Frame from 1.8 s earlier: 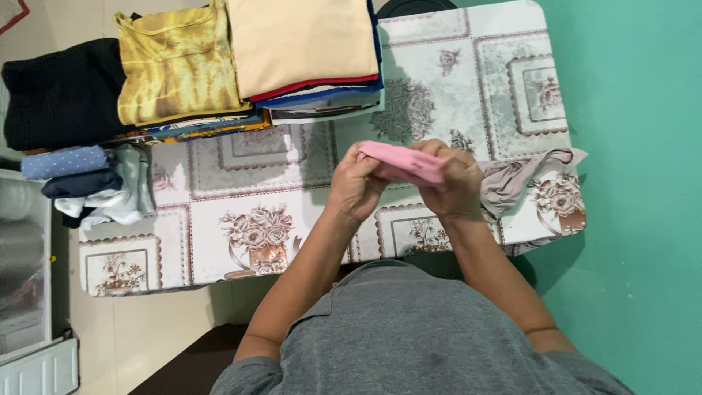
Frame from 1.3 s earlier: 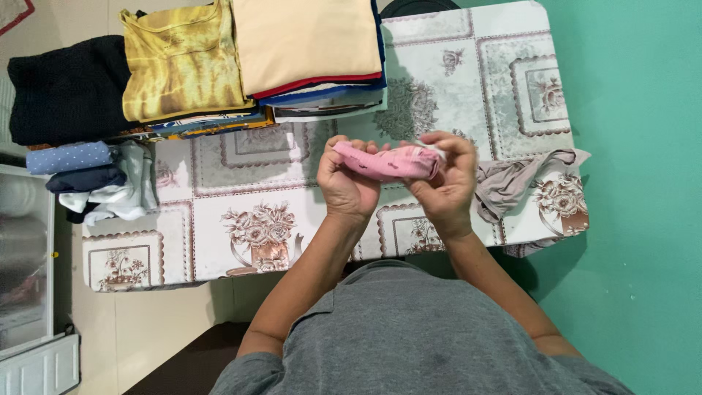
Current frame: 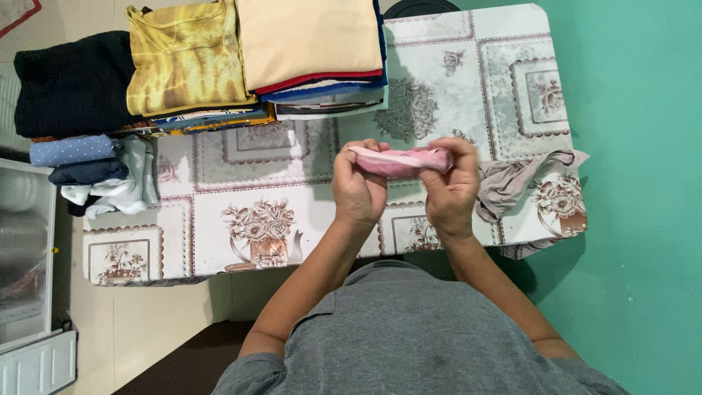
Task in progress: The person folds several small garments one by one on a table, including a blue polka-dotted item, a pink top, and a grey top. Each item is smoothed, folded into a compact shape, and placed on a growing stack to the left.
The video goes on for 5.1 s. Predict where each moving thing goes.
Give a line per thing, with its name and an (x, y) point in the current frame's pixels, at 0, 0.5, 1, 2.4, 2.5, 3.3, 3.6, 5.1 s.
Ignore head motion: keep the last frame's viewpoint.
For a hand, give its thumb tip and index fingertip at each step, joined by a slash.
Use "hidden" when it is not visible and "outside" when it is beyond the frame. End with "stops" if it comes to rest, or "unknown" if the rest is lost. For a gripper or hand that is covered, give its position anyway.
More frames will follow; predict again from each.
pink underwear: (399, 161) (401, 176) (396, 167) (359, 181) (349, 183) (56, 183) outside (68, 146)
left hand: (352, 150)/(364, 148) (354, 144)/(364, 145) (368, 149)/(371, 142) (336, 170)/(336, 161) (324, 174)/(325, 167) (57, 176)/(40, 160) (111, 188)/(60, 156) (380, 203)/(366, 152)
right hand: (421, 166)/(437, 146) (456, 165)/(448, 170) (416, 188)/(422, 191) (395, 168)/(398, 160) (384, 166)/(389, 160) (129, 167)/(133, 163) (54, 134)/(58, 125) (428, 154)/(430, 146)

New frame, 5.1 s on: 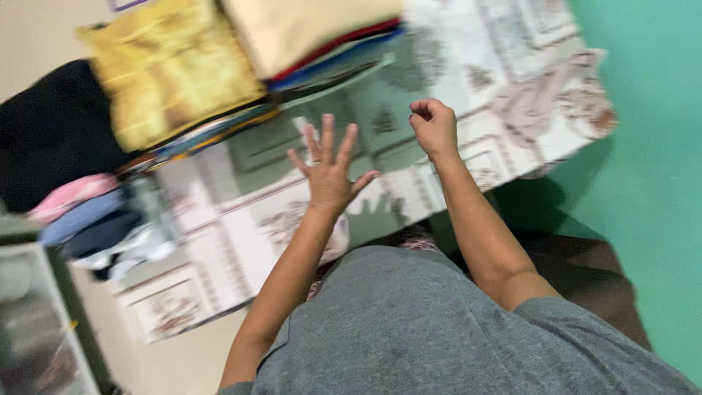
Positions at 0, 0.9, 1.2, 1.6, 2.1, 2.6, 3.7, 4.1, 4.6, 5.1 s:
greyish-beige underwear: (537, 101) (462, 165) (418, 141) (361, 161) (403, 195) (379, 187) (427, 187) (432, 155) (413, 182) (438, 149)
left hand: (380, 177)/(354, 129) (451, 137)/(454, 120) (346, 148)/(357, 127) (297, 187)/(279, 183) (280, 172)/(302, 149) (313, 253)/(308, 237) (328, 213)/(329, 219) (352, 226)/(338, 225) (333, 243)/(324, 222) (334, 203)/(335, 190)
right hand: (412, 116)/(412, 108) (456, 132)/(452, 129) (466, 126)/(451, 113) (437, 144)/(425, 137) (498, 143)/(494, 157) (456, 195)/(457, 174) (499, 159)/(486, 154) (489, 97)/(488, 94) (511, 130)/(504, 104) (530, 95)/(529, 81)

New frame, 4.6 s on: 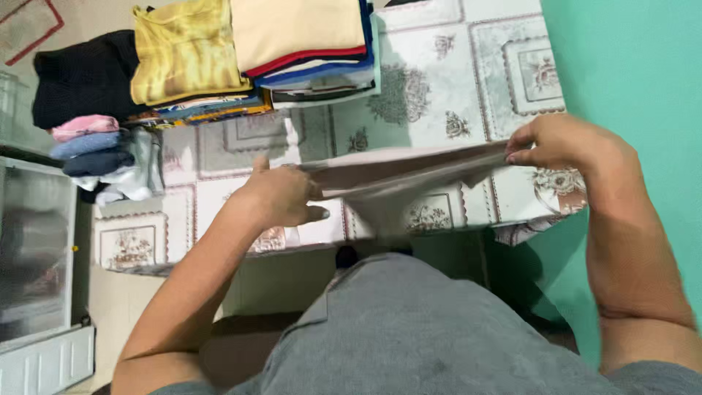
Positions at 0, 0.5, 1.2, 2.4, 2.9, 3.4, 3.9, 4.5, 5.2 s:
greyish-beige underwear: (404, 181) (419, 145) (412, 156) (396, 160) (399, 175) (398, 180) (400, 173) (395, 167) (392, 165)
left hand: (318, 215)/(317, 197) (320, 170)/(323, 158) (312, 168)/(325, 148) (405, 179)/(402, 153) (386, 165)/(381, 155) (378, 142)/(375, 140) (382, 131)/(377, 115) (364, 221)/(366, 211) (341, 204)/(346, 202)
right hand: (514, 164)/(514, 139) (525, 126)/(525, 113) (521, 108)/(518, 87) (409, 180)/(414, 155) (430, 146)/(436, 123) (411, 135)/(415, 134) (410, 126)/(413, 110) (420, 208)/(427, 200) (448, 195)/(443, 188)

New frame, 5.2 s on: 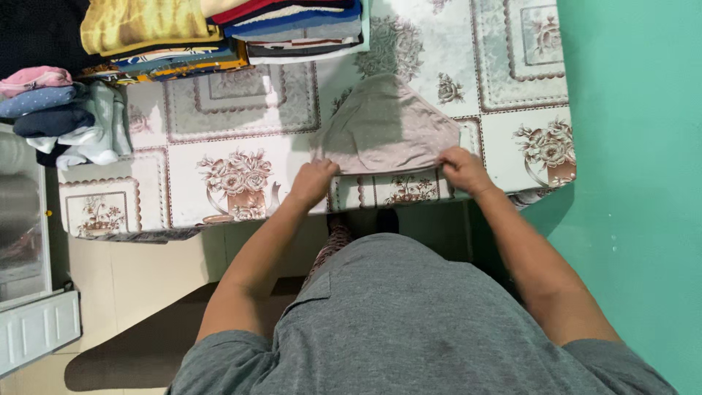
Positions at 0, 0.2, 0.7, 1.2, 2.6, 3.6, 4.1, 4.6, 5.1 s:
left hand: (330, 174)/(335, 172) (330, 168)/(330, 168) (333, 155)/(331, 149) (371, 181)/(382, 169) (330, 168)/(334, 161) (334, 166)/(343, 159) (331, 158)/(334, 154) (341, 144)/(353, 135) (334, 152)/(343, 147)
right hand: (446, 167)/(441, 159) (443, 157)/(441, 153) (441, 157)/(442, 152) (412, 178)/(411, 170) (437, 165)/(438, 152) (438, 159)/(434, 151) (442, 144)/(441, 138) (428, 143)/(425, 135) (435, 141)/(434, 136)

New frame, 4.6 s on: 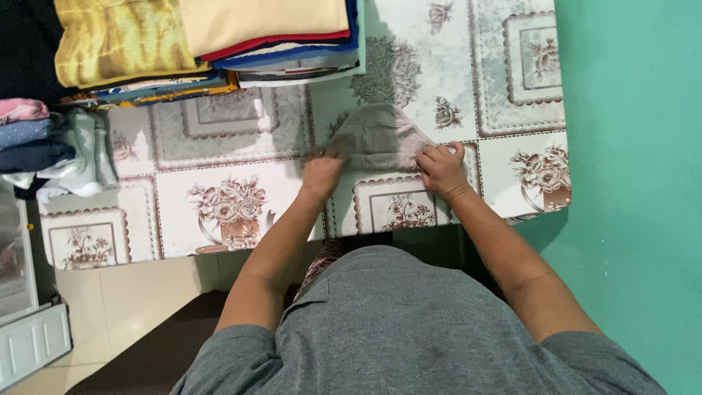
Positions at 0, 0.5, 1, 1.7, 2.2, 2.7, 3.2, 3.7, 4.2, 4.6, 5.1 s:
greyish-beige underwear: (380, 142) (384, 149) (384, 160) (382, 164) (382, 164) (379, 167) (388, 169) (395, 177) (396, 165) (376, 160) (390, 143)
left hand: (333, 166)/(345, 156) (326, 175)/(335, 169) (352, 177)/(362, 167) (346, 173)/(354, 167) (369, 171)/(377, 149) (375, 174)/(364, 133) (382, 164)/(378, 159) (404, 178)/(410, 168) (395, 139)/(392, 121) (359, 180)/(339, 134) (370, 171)/(368, 133)
right hand: (421, 166)/(418, 158) (428, 163)/(427, 158) (419, 172)/(419, 168) (408, 167)/(410, 167) (397, 157)/(398, 137) (389, 173)/(394, 147) (400, 180)/(418, 155) (402, 183)/(409, 156) (404, 169)/(409, 154) (388, 171)/(393, 149) (402, 160)/(408, 130)

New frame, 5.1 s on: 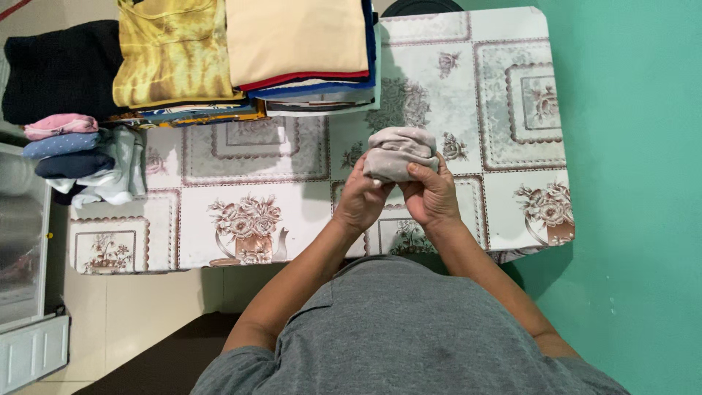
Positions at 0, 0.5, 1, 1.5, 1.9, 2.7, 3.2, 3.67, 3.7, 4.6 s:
greyish-beige underwear: (400, 155) (398, 179) (397, 171) (404, 176) (411, 183) (404, 181) (422, 185) (396, 175) (391, 177) (282, 210)
left hand: (382, 179)/(381, 147) (400, 180)/(381, 144) (402, 160)/(390, 155) (384, 151)/(393, 157) (399, 160)/(421, 172) (385, 158)/(402, 164) (407, 174)/(407, 170) (350, 230)/(346, 194) (345, 227)/(339, 188) (255, 200)/(246, 187)
right hand: (412, 168)/(417, 145) (407, 159)/(404, 160) (419, 152)/(409, 158) (426, 158)/(419, 164) (433, 164)/(416, 161) (425, 173)/(421, 156) (419, 200)/(416, 168) (404, 174)/(420, 149) (399, 174)/(415, 149) (298, 223)/(309, 202)

